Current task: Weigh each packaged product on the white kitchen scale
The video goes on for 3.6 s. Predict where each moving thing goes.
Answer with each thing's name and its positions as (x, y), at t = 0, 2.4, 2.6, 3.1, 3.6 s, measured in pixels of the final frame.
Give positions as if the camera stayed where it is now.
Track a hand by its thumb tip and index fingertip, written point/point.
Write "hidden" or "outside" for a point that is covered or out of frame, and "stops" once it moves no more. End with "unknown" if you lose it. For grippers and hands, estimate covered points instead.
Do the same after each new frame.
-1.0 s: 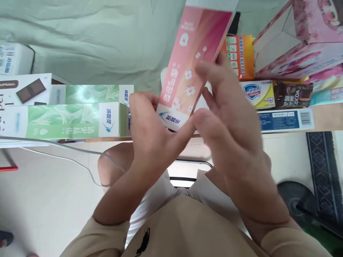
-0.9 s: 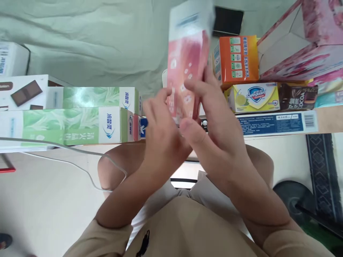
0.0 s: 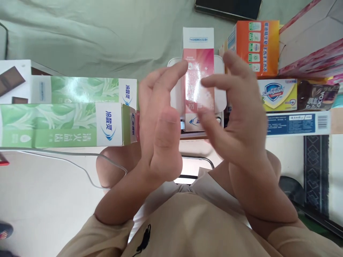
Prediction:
pink toothpaste box: (199, 80) (87, 88) (88, 87) (73, 78) (73, 78)
long blue toothpaste box: (292, 124) (292, 124) (292, 124) (292, 124) (280, 122)
right hand: (190, 119)/(191, 93) (85, 77)/(98, 60) (87, 83)/(105, 62) unknown

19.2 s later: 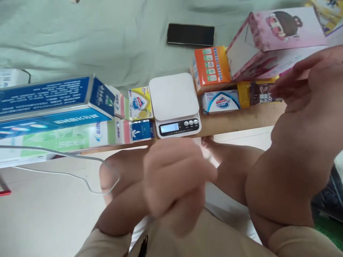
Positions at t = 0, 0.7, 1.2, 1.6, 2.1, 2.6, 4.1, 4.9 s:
white and blue Safeguard soap box: (221, 101) (224, 99) (225, 113) (207, 96) (170, 97) (171, 97) (171, 97) (147, 95)
left hand: (182, 176)/(217, 157) (219, 118)/(215, 98) (229, 127)/(223, 109) (225, 116)/(203, 88) (178, 113)/(159, 89) (134, 108)/(143, 84) (163, 119)/(161, 101) (166, 153)/(162, 119)
right hand: (312, 70)/(290, 79) (237, 111)/(239, 117) (231, 118)/(232, 123) (220, 108)/(215, 112) (182, 99)/(187, 108) (191, 93)/(193, 93) (193, 98)/(195, 99) (153, 98)/(151, 85)

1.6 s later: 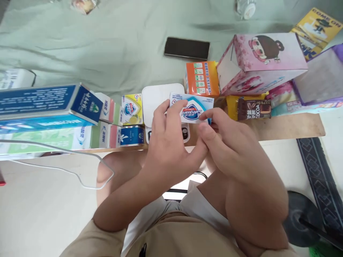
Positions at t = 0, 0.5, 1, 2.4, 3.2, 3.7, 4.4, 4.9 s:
white and blue Safeguard soap box: (191, 109) (158, 107) (159, 107) (159, 107) (137, 103) (131, 105) stops
left hand: (204, 131)/(185, 103) (160, 124)/(145, 99) (109, 120)/(124, 97) (143, 129)/(147, 111) (139, 164)/(140, 130) (133, 163)/(130, 135) (156, 165)/(158, 170) (176, 158)/(172, 160)
right hand: (198, 124)/(199, 125) (164, 111)/(173, 118) (175, 106)/(179, 105) (177, 110)/(182, 111) (142, 106)/(141, 94) (140, 108)/(134, 95) (160, 105)/(153, 92) (153, 98)/(153, 90)

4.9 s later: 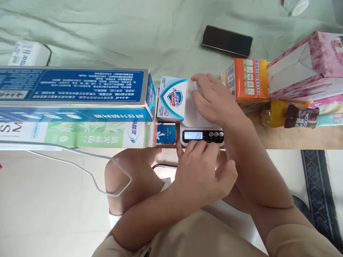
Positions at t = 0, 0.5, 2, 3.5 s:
white and blue Safeguard soap box: (173, 99) (172, 99) (174, 85) (170, 101)
left hand: (226, 160)/(215, 162) (226, 162)/(216, 162) (230, 167)/(220, 165) (217, 154)/(214, 155)
right hand: (194, 92)/(190, 83) (187, 119)/(174, 78) (180, 109)/(166, 69) (187, 73)/(179, 77)

